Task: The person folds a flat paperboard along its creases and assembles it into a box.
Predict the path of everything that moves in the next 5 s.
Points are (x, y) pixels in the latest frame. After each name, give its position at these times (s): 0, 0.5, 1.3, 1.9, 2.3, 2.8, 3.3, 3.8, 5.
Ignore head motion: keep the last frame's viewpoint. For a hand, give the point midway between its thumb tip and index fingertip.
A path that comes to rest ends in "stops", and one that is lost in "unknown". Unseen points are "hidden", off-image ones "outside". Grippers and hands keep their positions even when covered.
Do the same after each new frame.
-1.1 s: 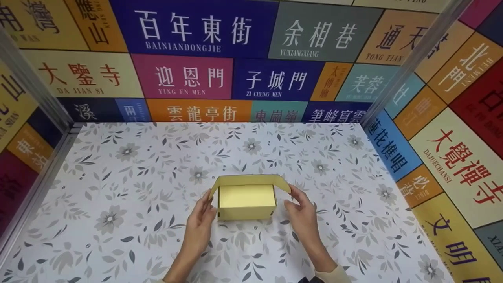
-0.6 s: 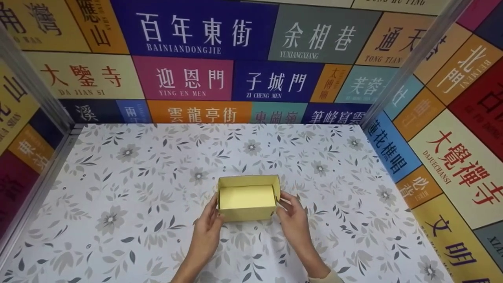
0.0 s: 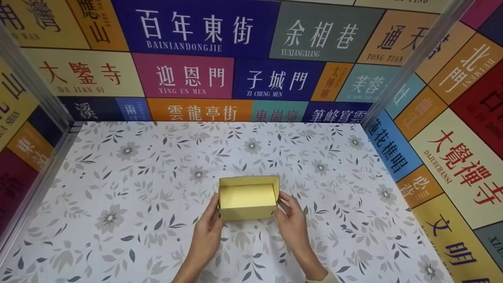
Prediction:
left hand: (225, 199) (228, 200) (223, 198) (227, 187) (230, 193) (230, 195) (228, 194) (228, 193) (224, 200)
right hand: (280, 195) (280, 196) (281, 197) (277, 180) (276, 184) (278, 185) (278, 186) (278, 187) (276, 197)

